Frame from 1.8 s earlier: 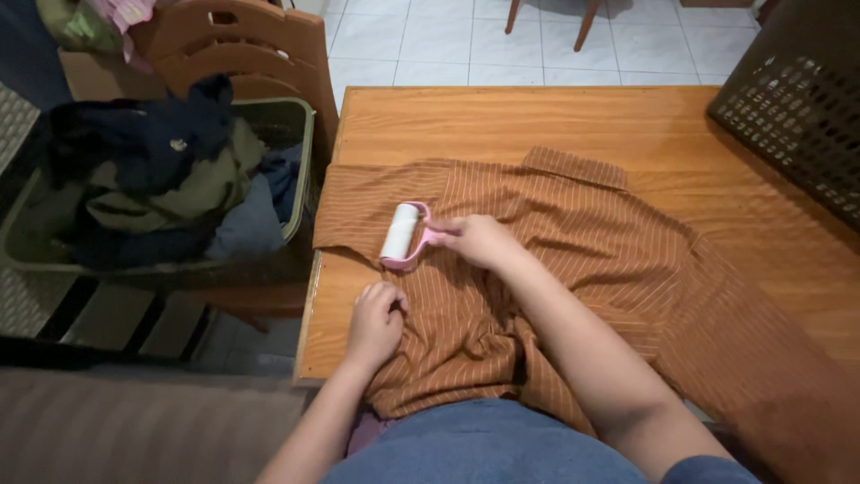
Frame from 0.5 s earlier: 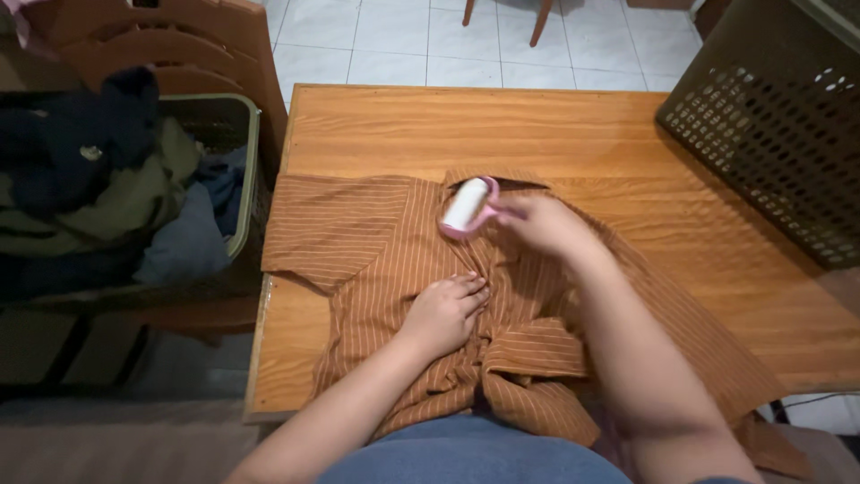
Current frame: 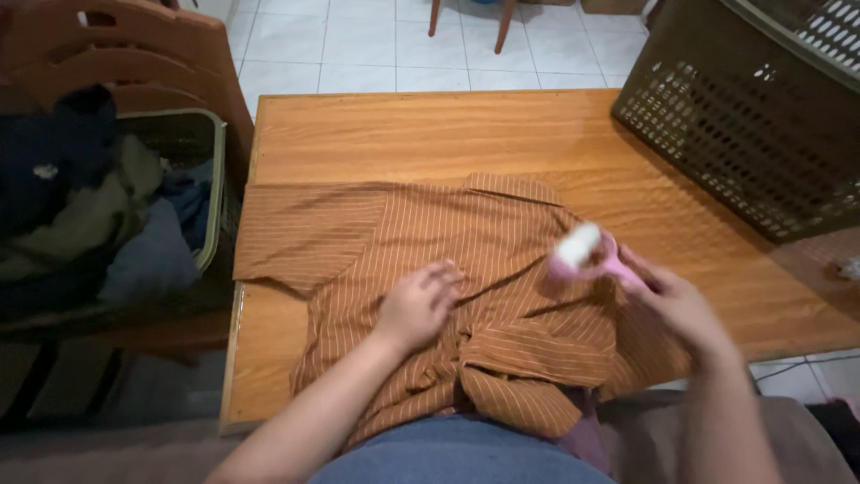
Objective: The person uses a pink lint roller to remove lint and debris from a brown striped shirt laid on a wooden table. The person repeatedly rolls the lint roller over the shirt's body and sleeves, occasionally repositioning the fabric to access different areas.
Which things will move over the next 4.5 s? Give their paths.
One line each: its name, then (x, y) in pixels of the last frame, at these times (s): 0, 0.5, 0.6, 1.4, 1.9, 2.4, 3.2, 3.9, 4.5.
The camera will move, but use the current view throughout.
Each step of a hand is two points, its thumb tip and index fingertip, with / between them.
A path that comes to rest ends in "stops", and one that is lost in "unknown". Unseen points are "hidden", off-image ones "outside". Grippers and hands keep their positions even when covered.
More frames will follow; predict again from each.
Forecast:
pink lint roller: (589, 257) (589, 221) (611, 221) (365, 271) (481, 281) (420, 226) (412, 275) (374, 264) (448, 246)
brown striped shirt: (464, 289) (477, 292) (490, 293) (505, 309) (500, 317) (476, 297) (479, 306) (481, 314) (489, 304)
left hand: (455, 289)/(455, 273) (418, 306)/(396, 247) (446, 313)/(419, 255) (335, 274)/(338, 253) (336, 272)/(320, 242) (348, 285)/(335, 246) (333, 274)/(332, 260) (324, 269)/(323, 255) (362, 302)/(323, 253)
right hand: (625, 281)/(624, 250) (586, 251)/(585, 238) (606, 252)/(605, 241) (392, 272)/(389, 264) (514, 287)/(505, 277) (437, 216)/(432, 211) (442, 271)/(439, 269) (403, 268)/(395, 256) (481, 253)/(477, 239)

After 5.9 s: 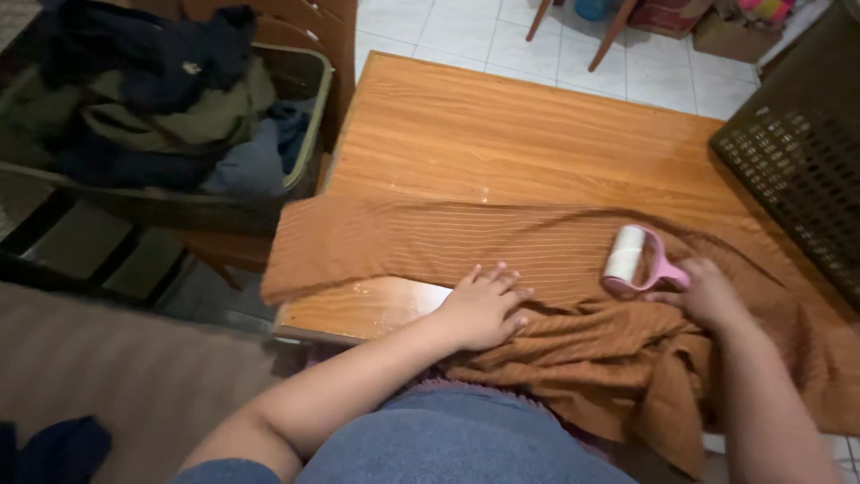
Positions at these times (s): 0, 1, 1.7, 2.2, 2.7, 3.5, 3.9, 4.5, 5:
pink lint roller: (638, 263) (568, 262) (484, 228) (508, 245) (441, 241) (498, 252) (425, 219) (555, 253) (472, 231)
brown striped shirt: (591, 309) (630, 313) (646, 306) (607, 298) (598, 280) (591, 309) (606, 289) (605, 304) (624, 293)
left hand: (526, 321)/(529, 288) (374, 254)/(372, 232) (372, 255)/(370, 233) (342, 253)/(329, 221) (325, 247)/(304, 221) (325, 248)/(329, 224) (357, 268)/(314, 221) (355, 270)/(313, 223) (446, 255)/(442, 218)
right hand: (649, 299)/(676, 268) (600, 265)/(592, 264) (508, 227)/(501, 215) (535, 246)/(535, 238) (466, 240)/(465, 233) (523, 256)/(523, 248) (448, 224)/(442, 208) (591, 262)/(584, 250) (505, 246)/(502, 234)

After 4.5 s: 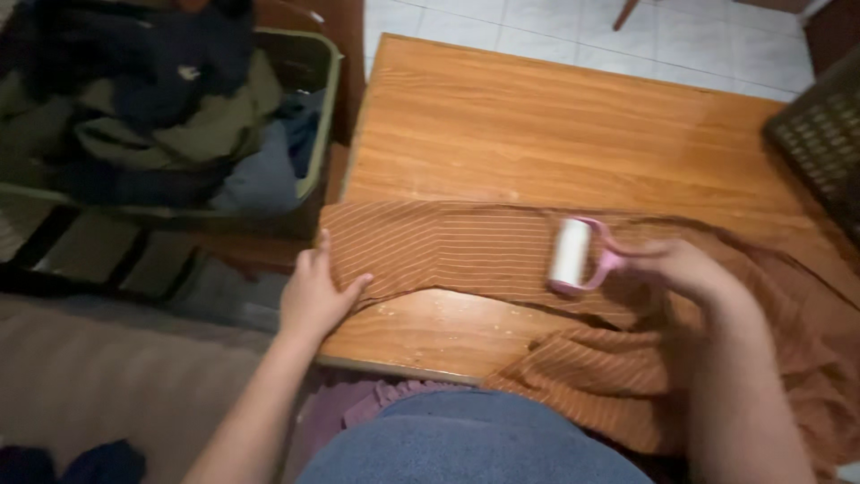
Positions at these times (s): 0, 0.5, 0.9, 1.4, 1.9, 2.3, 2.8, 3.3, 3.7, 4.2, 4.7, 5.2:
pink lint roller: (582, 255) (493, 235) (638, 306) (515, 244) (777, 349) (669, 259) (607, 132) (654, 162) (688, 288) (606, 248) (618, 264) (690, 248)
brown striped shirt: (638, 316) (661, 306) (657, 337) (675, 324) (652, 329) (594, 280) (559, 214) (552, 219) (576, 229) (534, 235) (547, 238) (528, 256)
left hand: (369, 280)/(323, 230) (465, 263)/(461, 222) (465, 284)/(454, 239) (448, 274)/(429, 225) (573, 294)/(556, 258) (505, 243)/(511, 194) (472, 191)/(463, 139) (464, 182)/(437, 172) (524, 282)/(481, 257) (418, 300)/(416, 271) (436, 301)/(446, 253) (437, 247)/(433, 212)
right hand: (622, 267)/(613, 252) (529, 253)/(526, 238) (680, 323)/(669, 311) (540, 256)/(537, 241) (761, 390)/(778, 380) (658, 305)/(690, 284) (612, 172)/(637, 147) (666, 211)/(671, 200) (671, 326)/(686, 331) (607, 295)/(617, 288) (647, 317)/(654, 303) (702, 304)/(709, 287)

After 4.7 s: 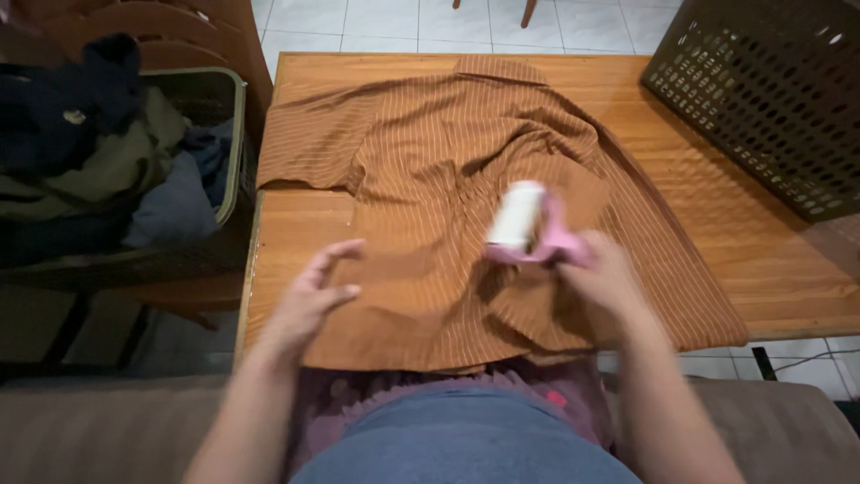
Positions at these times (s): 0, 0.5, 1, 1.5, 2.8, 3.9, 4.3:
pink lint roller: (531, 227) (592, 200) (530, 118) (532, 122) (554, 170) (468, 176) (544, 302)
brown striped shirt: (457, 215) (446, 236) (453, 176) (452, 173) (454, 185) (439, 193) (447, 189)
left hand: (359, 295)/(361, 248) (352, 244)/(345, 212) (388, 157)/(382, 120) (389, 176)/(390, 168) (522, 353)/(540, 302) (449, 295)/(397, 224) (451, 297)/(398, 228)
right hand: (565, 270)/(569, 256) (611, 247)/(615, 232) (532, 152)/(563, 121) (554, 152)/(558, 129) (565, 190)/(568, 177) (479, 197)/(479, 184) (569, 333)/(563, 306)

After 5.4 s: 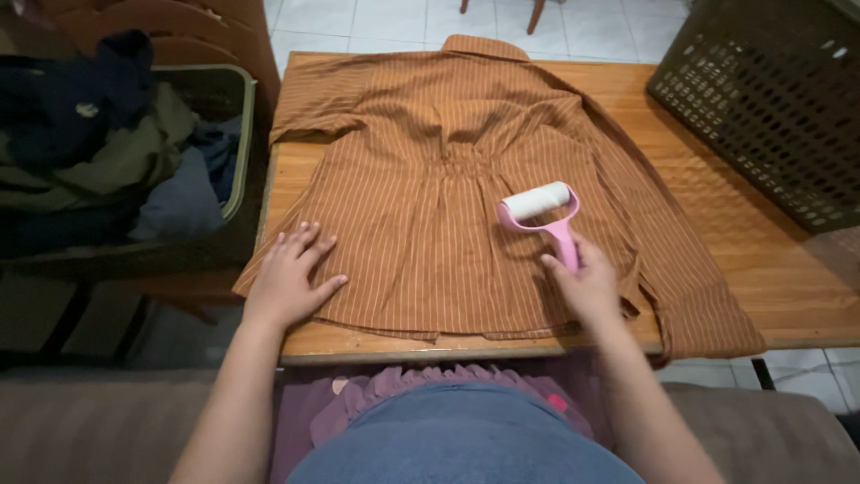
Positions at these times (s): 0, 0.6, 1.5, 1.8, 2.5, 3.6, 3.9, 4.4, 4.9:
pink lint roller: (543, 212) (608, 214) (534, 280) (593, 310) (603, 304) (582, 224) (550, 188) (543, 224) (383, 321)
brown striped shirt: (457, 195) (500, 206) (500, 209) (501, 209) (504, 199) (500, 211) (493, 203) (500, 191) (508, 194)
left hand: (343, 280)/(331, 244) (412, 297)/(400, 258) (391, 294)/(375, 237) (409, 300)/(410, 239) (493, 313)/(473, 247) (455, 286)/(445, 238) (409, 274)/(401, 221) (398, 315)/(397, 269) (355, 289)/(357, 272)
right hand: (545, 261)/(567, 235) (622, 255)/(640, 221) (553, 316)/(554, 292) (622, 346)/(623, 316) (625, 338)/(627, 311) (603, 269)/(615, 256) (570, 218)/(584, 208) (585, 252)/(588, 229) (436, 328)/(414, 310)

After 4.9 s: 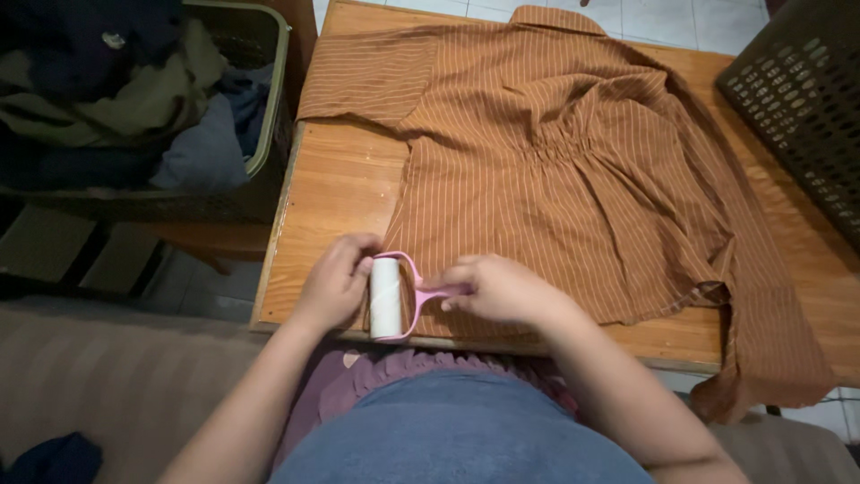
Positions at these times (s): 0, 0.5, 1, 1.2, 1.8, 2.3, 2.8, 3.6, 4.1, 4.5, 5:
pink lint roller: (399, 296) (617, 302) (428, 169) (491, 238) (440, 119) (586, 330) (533, 163) (519, 164) (638, 300) (459, 305) (472, 295)
brown striped shirt: (544, 175) (541, 177) (544, 178) (541, 169) (545, 175) (542, 185) (544, 182) (554, 174) (532, 194) (540, 191) (547, 189)
left hand: (373, 260)/(375, 243) (399, 296)/(392, 257) (400, 301)/(396, 253) (402, 296)/(395, 252) (401, 294)/(391, 258) (411, 269)/(388, 256) (497, 288)/(478, 222) (484, 285)/(476, 228) (394, 274)/(362, 244) (391, 247)/(374, 250) (398, 250)/(382, 250)
right hand: (454, 309)/(431, 287) (666, 331)/(655, 306) (442, 192)/(443, 172) (511, 268)/(510, 244) (445, 139)/(453, 127) (620, 368)/(613, 329) (542, 191)/(549, 172) (531, 196)/(535, 169) (668, 330)/(661, 298) (494, 311)/(478, 297) (508, 308)/(497, 298)

